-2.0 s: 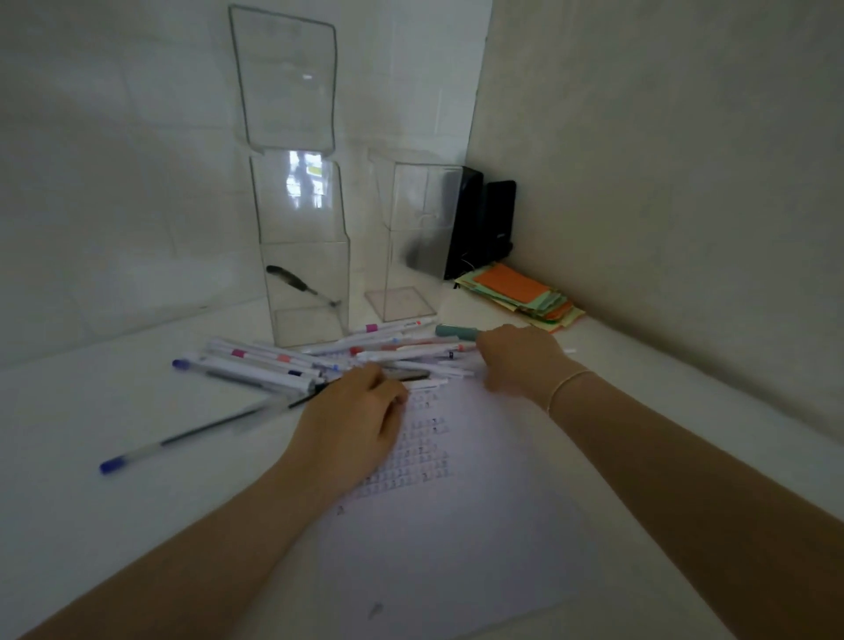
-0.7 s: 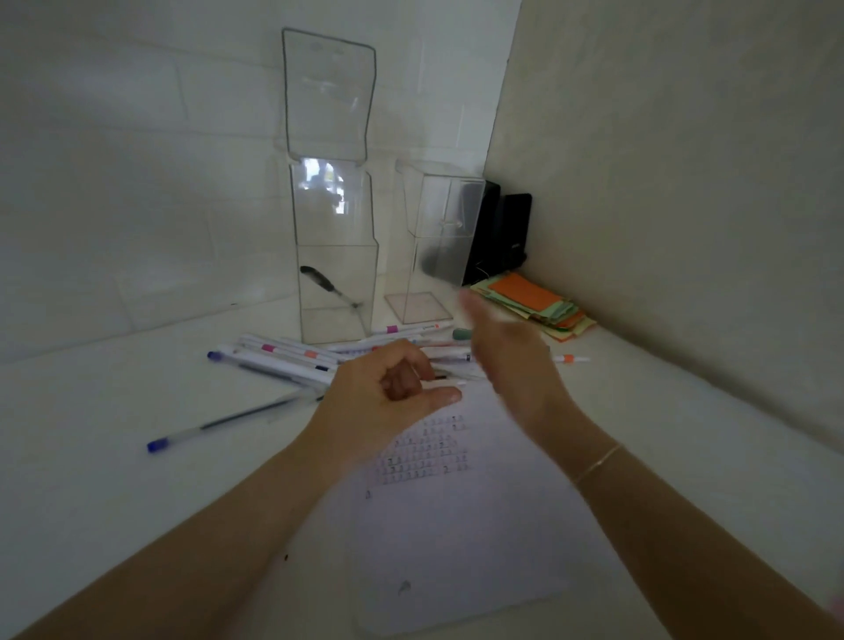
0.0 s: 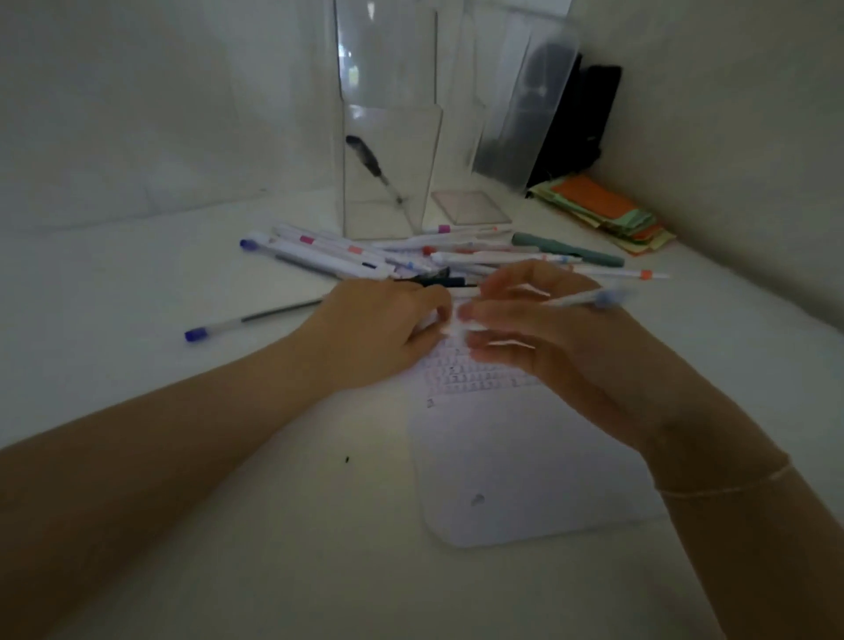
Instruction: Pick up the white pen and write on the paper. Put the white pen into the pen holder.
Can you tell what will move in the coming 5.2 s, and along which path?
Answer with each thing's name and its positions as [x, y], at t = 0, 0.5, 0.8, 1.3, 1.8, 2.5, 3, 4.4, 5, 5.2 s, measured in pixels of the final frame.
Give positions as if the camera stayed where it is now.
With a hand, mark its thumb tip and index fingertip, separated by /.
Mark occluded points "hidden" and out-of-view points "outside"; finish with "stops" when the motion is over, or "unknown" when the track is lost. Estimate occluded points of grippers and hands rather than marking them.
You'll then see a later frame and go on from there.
white pen with blue label: [551, 305] [513, 336] [500, 340] [502, 339] [511, 334] [484, 196] outside [643, 1] outside [529, 86]
clear hinged pen holder lid: [525, 66] [525, 66] [525, 66] [525, 66] [525, 66] [525, 66] [525, 66] outside outside outside
left hand: [451, 321]/[442, 313] [449, 313]/[447, 301] [448, 314]/[447, 300] [448, 314]/[447, 301] [453, 303]/[449, 301] [485, 309]/[478, 342] [543, 50]/outside outside outside outside
right hand: [474, 307]/[473, 300] [474, 336]/[480, 375] [463, 339]/[472, 374] [465, 339]/[472, 372] [477, 333]/[485, 364] [483, 208]/[524, 149] [612, 66]/[603, 42] [556, 94]/[545, 124] [519, 37]/outside [492, 81]/[493, 108]

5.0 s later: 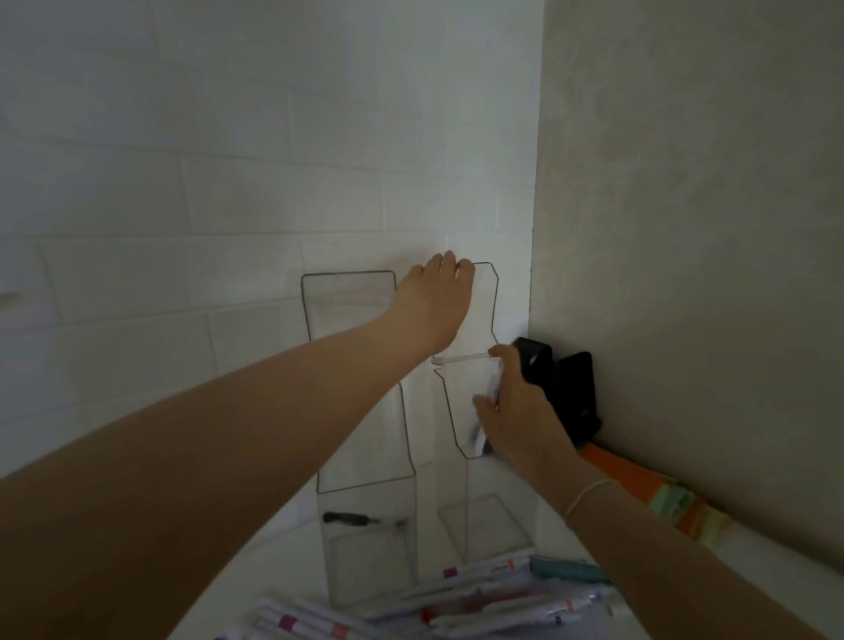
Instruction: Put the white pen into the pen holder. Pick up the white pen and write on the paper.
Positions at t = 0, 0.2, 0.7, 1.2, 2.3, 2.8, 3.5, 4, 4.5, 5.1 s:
white pen with blue label: [491, 400] [487, 483] stops
white pen with red label: hidden hidden hidden [495, 593] hidden [510, 609] [387, 504] [413, 500] [550, 633] outside
clear hinged pen holder lid: [350, 310] [350, 310] [350, 310] [350, 310] [350, 310] [369, 430] [363, 324] [372, 322] stops
left hand: [437, 307]/[460, 252] [445, 319]/[468, 257] [459, 582]/[454, 579] [474, 586]/[454, 600] [485, 634]/outside [345, 486]/[341, 374] [327, 274]/[337, 359] [316, 332]/[347, 372] [371, 599]/[374, 627] outside
right hand: [476, 387]/[484, 355] [463, 418]/[470, 436] [512, 537]/[519, 563] [512, 589]/[496, 578] [436, 597]/[448, 619] [490, 468]/[501, 586] [375, 504]/[382, 480] [395, 506]/[399, 483] [528, 501]/[487, 619] outside

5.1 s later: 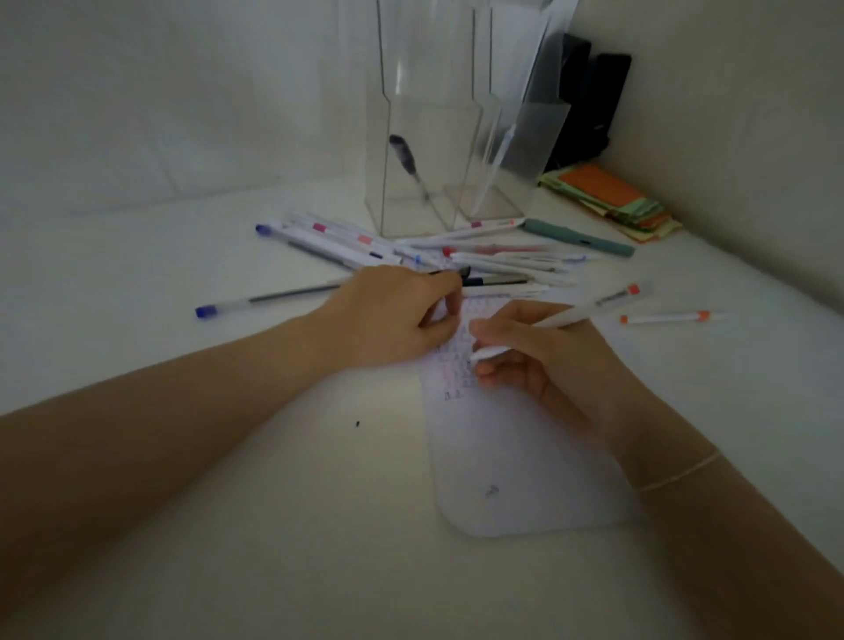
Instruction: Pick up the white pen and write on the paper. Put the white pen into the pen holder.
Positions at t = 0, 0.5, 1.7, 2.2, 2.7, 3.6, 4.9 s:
white pen with red label: [561, 321] [565, 321] [584, 313] [543, 252] [519, 251] [496, 149] [503, 159]
left hand: [458, 314]/[455, 307] [458, 313]/[453, 304] [462, 287]/[453, 290] [484, 293]/[489, 298] [478, 289]/[463, 313] [456, 307]/[444, 275] [451, 254]/[469, 256]
right hand: [472, 320]/[479, 338] [474, 333]/[486, 367] [493, 313]/[505, 344] [458, 222]/[475, 269] [566, 160]/[531, 213] [509, 79]/[507, 108] [509, 200]/[503, 201]

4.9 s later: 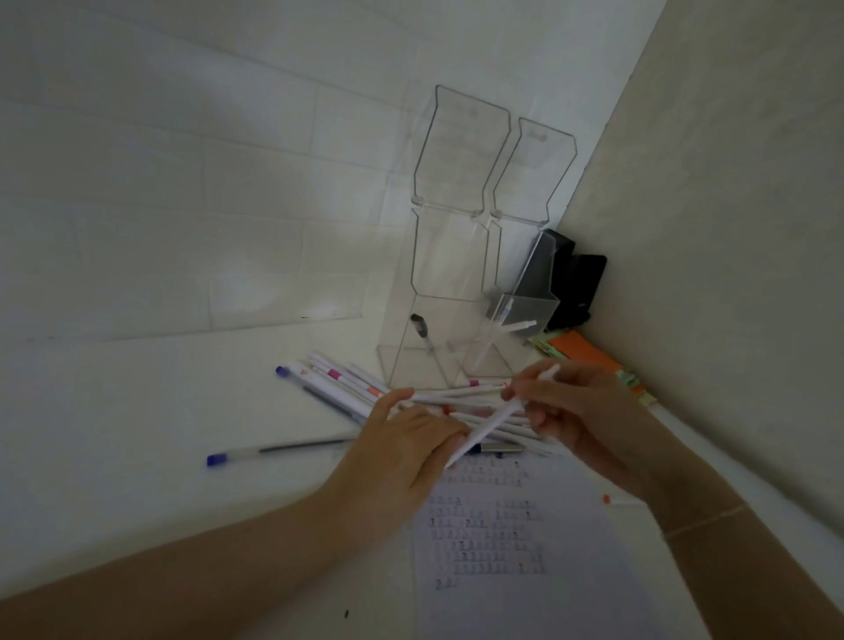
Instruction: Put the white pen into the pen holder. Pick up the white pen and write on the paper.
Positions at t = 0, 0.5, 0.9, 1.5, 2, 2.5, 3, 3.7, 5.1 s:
white pen with small red marking: [501, 416] [501, 404] [512, 397] [572, 515] [568, 504] [567, 502] [563, 497] [531, 450] [505, 308]
left hand: [455, 433]/[470, 431] [471, 439]/[476, 434] [462, 434]/[470, 436] [455, 481]/[451, 469] [453, 480]/[449, 464] [454, 481]/[448, 461] [456, 480]/[448, 463] [479, 491]/[460, 489] [430, 456]/[426, 434]
right hand: [510, 397]/[505, 398] [512, 350]/[520, 367] [469, 377]/[475, 426] [476, 510]/[494, 546] [471, 510]/[488, 545] [470, 508]/[493, 546] [472, 508]/[501, 551] [494, 423]/[509, 430] [516, 271]/[515, 265]

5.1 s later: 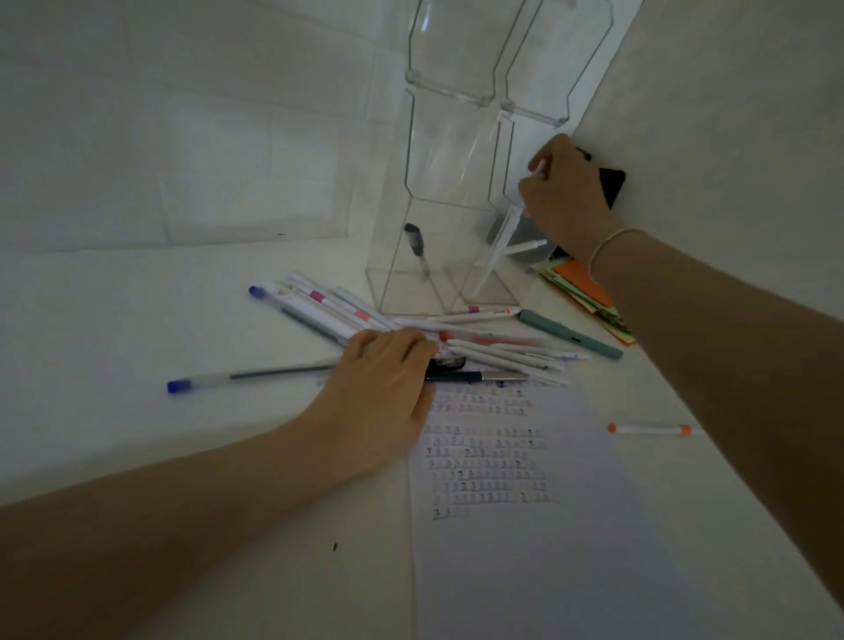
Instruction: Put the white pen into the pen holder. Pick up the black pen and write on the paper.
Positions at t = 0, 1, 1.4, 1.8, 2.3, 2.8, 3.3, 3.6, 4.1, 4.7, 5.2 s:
white pen with small red marking: [514, 222] [522, 257] stops
black pen with silver cap: [464, 377] [568, 288] [516, 338] [544, 338] [554, 434] [557, 452] [552, 451] [551, 453] [562, 444] [564, 442] [503, 433]
left hand: [427, 384]/[422, 362] [457, 362]/[438, 295] [480, 382]/[469, 369] [473, 380]/[453, 388] [443, 392]/[429, 386] [467, 415]/[432, 396] [466, 415]/[431, 396] [465, 417]/[431, 395] [475, 418]/[442, 420] [476, 415]/[440, 423] [465, 415]/[449, 422]
right hand: [530, 177]/[529, 169] [521, 302]/[545, 298] [460, 328]/[471, 344] [514, 294]/[495, 343] [465, 411]/[483, 447] [481, 433]/[506, 478] [481, 437]/[508, 480] [478, 436]/[505, 480] [529, 399]/[513, 413] [538, 390]/[527, 422] [506, 395]/[478, 432]

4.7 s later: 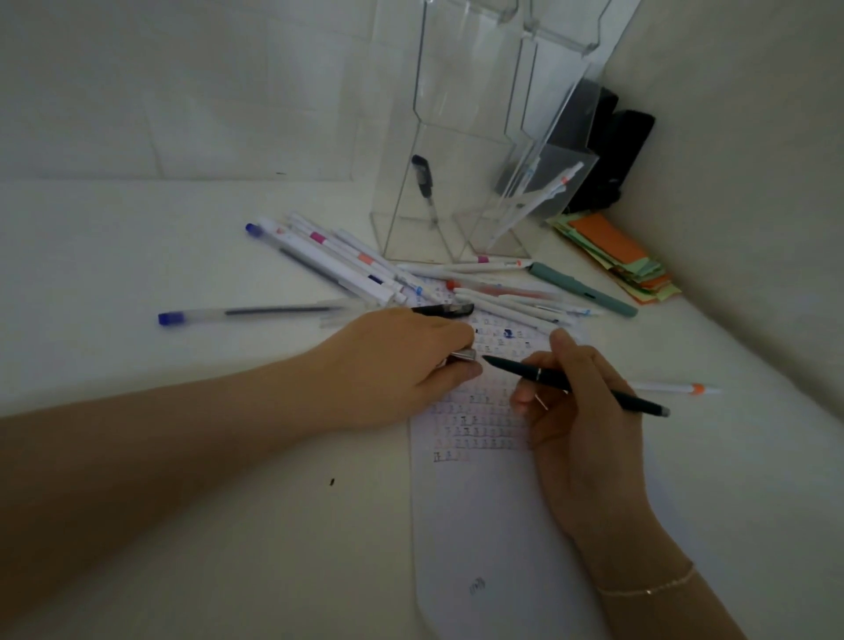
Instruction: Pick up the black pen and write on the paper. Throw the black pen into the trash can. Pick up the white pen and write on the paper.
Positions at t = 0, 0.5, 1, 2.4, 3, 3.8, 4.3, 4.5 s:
black pen with silver cap: [575, 385] [510, 376] [714, 374] hidden hidden hidden hidden hidden
white pen with orange grip: [673, 388] [673, 388] [673, 388] [673, 388] [611, 263] [764, 264] [556, 396] [573, 400]
left hand: [482, 361]/[444, 368] [470, 360]/[453, 367] [621, 349]/[610, 343] [759, 420]/[776, 419] [533, 329]/[525, 302] [530, 291]/[512, 327] [484, 392]/[423, 375] [483, 399]/[421, 376]
right hand: [549, 334]/[536, 366] [515, 339]/[484, 376] [722, 362]/[716, 357] outside [639, 237]/[651, 227] [722, 209]/[697, 267] [498, 368]/[508, 416] [504, 387]/[520, 423]

